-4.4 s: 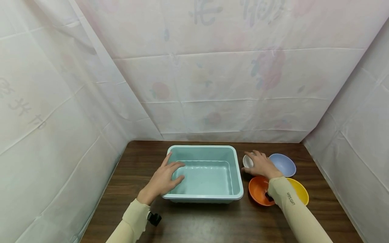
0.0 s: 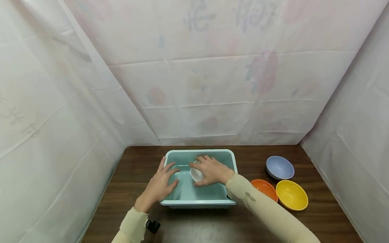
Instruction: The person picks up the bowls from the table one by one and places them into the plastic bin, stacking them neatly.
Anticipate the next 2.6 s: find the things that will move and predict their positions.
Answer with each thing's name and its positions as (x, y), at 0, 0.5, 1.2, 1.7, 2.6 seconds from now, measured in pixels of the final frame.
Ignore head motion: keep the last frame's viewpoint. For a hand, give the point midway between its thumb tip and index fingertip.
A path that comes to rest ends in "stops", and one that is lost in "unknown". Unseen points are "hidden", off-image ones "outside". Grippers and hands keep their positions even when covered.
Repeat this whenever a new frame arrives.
white bowl: (202, 171) (201, 174) (199, 178) stops
right hand: (186, 177) (184, 179) (183, 183) (182, 185) (181, 174)

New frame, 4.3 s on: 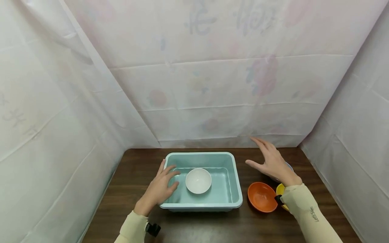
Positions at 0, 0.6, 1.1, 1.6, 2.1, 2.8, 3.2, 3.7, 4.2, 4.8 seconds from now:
right hand: (244, 150) (262, 155) (265, 157) (266, 160) (265, 164) (266, 166) stops

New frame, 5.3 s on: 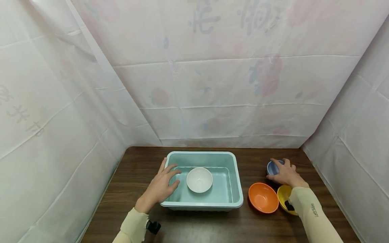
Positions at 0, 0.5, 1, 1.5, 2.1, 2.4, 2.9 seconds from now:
blue bowl: (280, 170) (279, 169) (277, 166) (273, 160) (267, 154) (265, 150) (254, 145)
right hand: (266, 168) (265, 168) (261, 165) (257, 158) (251, 153) (248, 150) (237, 144)

